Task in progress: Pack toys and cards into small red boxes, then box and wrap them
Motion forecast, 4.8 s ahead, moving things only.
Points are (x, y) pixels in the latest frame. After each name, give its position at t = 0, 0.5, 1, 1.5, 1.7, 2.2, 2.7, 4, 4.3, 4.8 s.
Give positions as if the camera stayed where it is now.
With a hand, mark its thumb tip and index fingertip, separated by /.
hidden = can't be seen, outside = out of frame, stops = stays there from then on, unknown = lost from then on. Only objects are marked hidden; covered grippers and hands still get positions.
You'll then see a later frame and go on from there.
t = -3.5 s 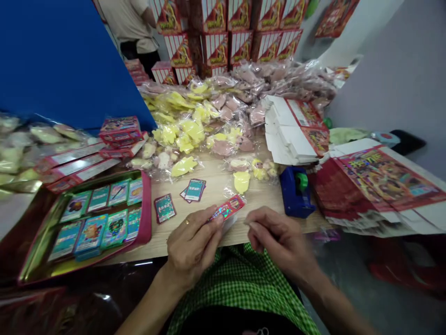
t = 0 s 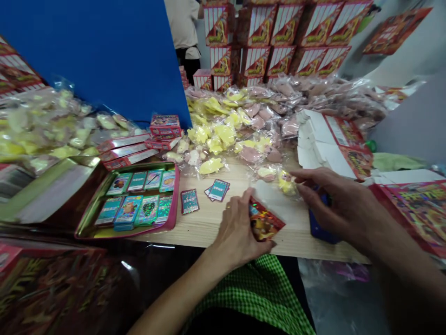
small red toy box: (263, 220) (260, 233) (260, 233) (260, 233) (263, 229) (259, 221) (254, 209) (267, 222) (267, 227) (282, 202)
picture trading cards: (190, 200) (190, 200) (189, 198) (236, 187) (276, 178) hidden hidden hidden hidden hidden
left hand: (273, 246)/(253, 190) (189, 211)/(193, 199) (190, 211)/(194, 216) (226, 187)/(223, 191) (262, 212)/(257, 196) (258, 196)/(257, 201) (240, 201)/(235, 190) (251, 226)/(259, 220) (255, 242)/(261, 230) (263, 211)/(272, 206)
right hand: (299, 186)/(287, 176) (216, 198)/(214, 191) (227, 190)/(224, 191) (244, 181)/(245, 185) (282, 177)/(281, 177) (272, 199)/(260, 200) (277, 205)/(263, 199) (289, 233)/(279, 233) (289, 239)/(279, 241) (344, 231)/(337, 228)

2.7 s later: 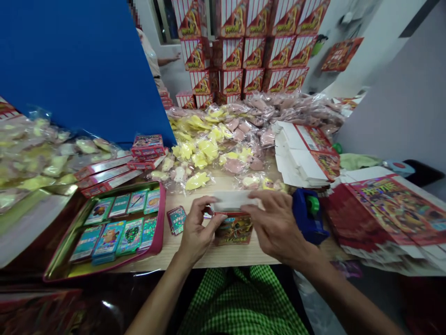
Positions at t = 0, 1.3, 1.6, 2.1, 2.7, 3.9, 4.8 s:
small red toy box: (233, 222) (243, 234) (243, 239) (249, 214) (253, 211) (259, 218) (263, 206)
left hand: (223, 214)/(217, 204) (235, 239)/(240, 233) (238, 256)/(242, 243) (245, 223)/(253, 216) (247, 221)/(255, 218) (253, 229)/(262, 222) (253, 219)/(257, 205)
right hand: (257, 215)/(243, 210) (269, 242)/(260, 244) (271, 248)/(262, 251) (324, 231)/(318, 229) (322, 227)/(329, 236) (258, 225)/(263, 198) (264, 232)/(273, 203)

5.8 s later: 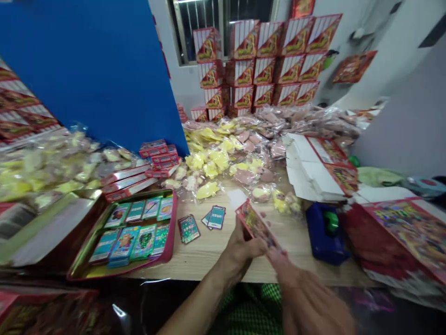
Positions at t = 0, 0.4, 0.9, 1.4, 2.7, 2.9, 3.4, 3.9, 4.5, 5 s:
small red toy box: (258, 228) (257, 273) (260, 270) (258, 301) (246, 294) (250, 238) (261, 242) (269, 237) (265, 240) (267, 231)
left hand: (268, 255)/(259, 219) (273, 288)/(262, 237) (262, 253)/(254, 242) (238, 255)/(236, 256) (233, 269)/(237, 262) (240, 241)/(250, 230) (256, 251)/(270, 245) (263, 250)/(272, 246) (268, 248)/(277, 240) (274, 234)/(278, 217)

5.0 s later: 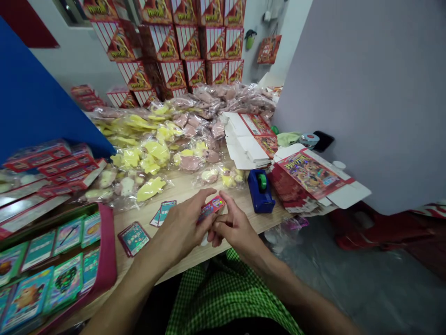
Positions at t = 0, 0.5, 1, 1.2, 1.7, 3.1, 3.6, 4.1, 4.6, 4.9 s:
small red toy box: (212, 209) (194, 245) (193, 236) (194, 241) (200, 245) (219, 242) stops
pink toy in clear bag: hidden hidden (219, 217) (214, 225) (210, 222) hidden hidden hidden hidden hidden
picture trading cards: (134, 238) (134, 238) (134, 238) (134, 238) (134, 238) (134, 238) (134, 238) (133, 239) (124, 217) (188, 208)
left hand: (210, 211)/(214, 193) (171, 247)/(160, 237) (193, 257)/(189, 218) (193, 261)/(187, 220) (195, 277)/(190, 222) (160, 234)/(150, 221) (132, 255)/(144, 249) (140, 254)/(145, 256) (106, 229)/(114, 230) (180, 209)/(179, 212)
right hand: (212, 223)/(218, 194) (240, 186)/(235, 171) (231, 211)/(222, 204) (228, 210)/(214, 212) (235, 221)/(202, 218) (174, 223)/(170, 215) (175, 225)/(171, 227) (178, 226)/(168, 225) (178, 213)/(175, 216) (196, 193)/(201, 203)

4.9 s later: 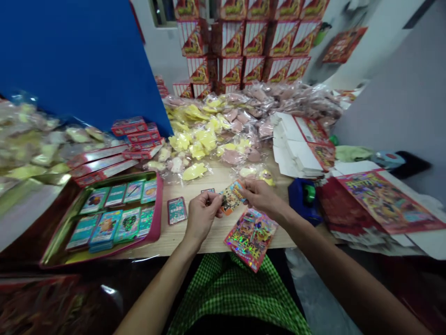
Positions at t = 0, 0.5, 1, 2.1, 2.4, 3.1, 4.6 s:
small red toy box: (252, 238) (251, 237) (256, 214) (257, 211) (256, 213) (261, 214) (271, 213)
picture trading cards: (231, 197) (275, 183) (263, 195) hidden hidden hidden hidden
left hand: (224, 195)/(220, 198) (254, 211)/(252, 210) (242, 214)/(249, 214) (242, 222)/(244, 210) (240, 218)/(243, 199) (244, 223)/(253, 219) (262, 219)/(267, 213)
right hand: (239, 186)/(241, 196) (290, 180)/(286, 177) (278, 198)/(266, 200) (280, 222)/(272, 215) (277, 217)/(270, 215) (289, 222)/(274, 221) (267, 216)/(266, 188)

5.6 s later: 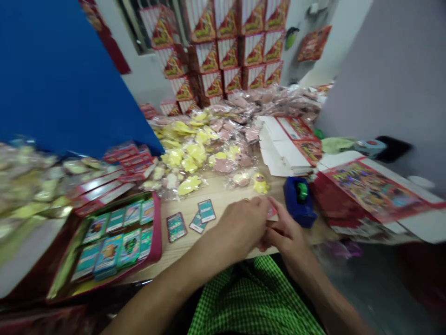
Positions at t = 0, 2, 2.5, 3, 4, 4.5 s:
small red toy box: (270, 213) (111, 146) stops
small red toy box: hidden hidden (240, 230) (242, 236) (248, 255) (245, 261)
left hand: (260, 224)/(265, 218) (212, 198)/(200, 184) (239, 261)/(243, 220) (239, 221)/(237, 214) (227, 241)/(229, 232) (232, 262)/(234, 252)

